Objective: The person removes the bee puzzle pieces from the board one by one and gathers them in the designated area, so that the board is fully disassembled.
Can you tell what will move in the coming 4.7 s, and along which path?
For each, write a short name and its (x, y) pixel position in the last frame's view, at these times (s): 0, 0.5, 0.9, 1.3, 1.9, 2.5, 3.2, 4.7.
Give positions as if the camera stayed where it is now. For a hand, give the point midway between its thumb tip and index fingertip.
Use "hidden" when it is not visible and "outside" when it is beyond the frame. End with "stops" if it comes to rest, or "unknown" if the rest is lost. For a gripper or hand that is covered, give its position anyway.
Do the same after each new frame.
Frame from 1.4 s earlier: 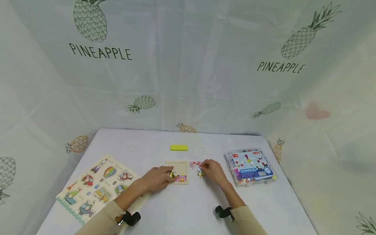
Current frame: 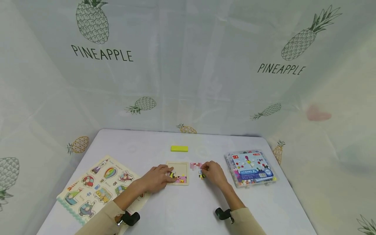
bee puzzle piece with pale wing and striped tail: (172, 174) (172, 174) (172, 174) (172, 174) (172, 174) (172, 174) (173, 173) (194, 173)
right hand: (202, 173) (193, 172) (176, 174) (175, 175) (173, 174) (174, 174) (176, 171) (195, 174)

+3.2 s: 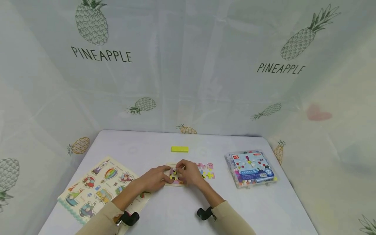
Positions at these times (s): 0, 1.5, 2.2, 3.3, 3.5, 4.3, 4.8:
bee puzzle piece with pale wing and striped tail: (173, 173) (195, 173) (194, 174) hidden hidden hidden (194, 175)
pink corner puzzle piece with orange patch: (182, 182) (182, 182) (182, 182) (183, 181) (183, 182) (189, 180) (210, 187)
right hand: (176, 171) (195, 174) (196, 176) (184, 184) (184, 183) (192, 179) (211, 185)

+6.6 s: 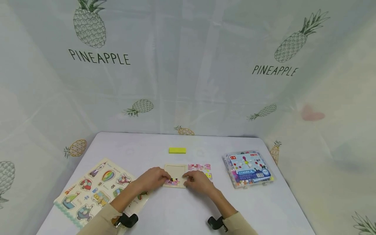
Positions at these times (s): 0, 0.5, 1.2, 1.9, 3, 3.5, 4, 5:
pink edge puzzle piece with black bee legs: (175, 182) (175, 183) (176, 181) (199, 184) (201, 184) stops
right hand: (185, 183) (176, 185) (179, 182) (202, 185) (204, 185) (200, 183) (174, 184) (169, 184)

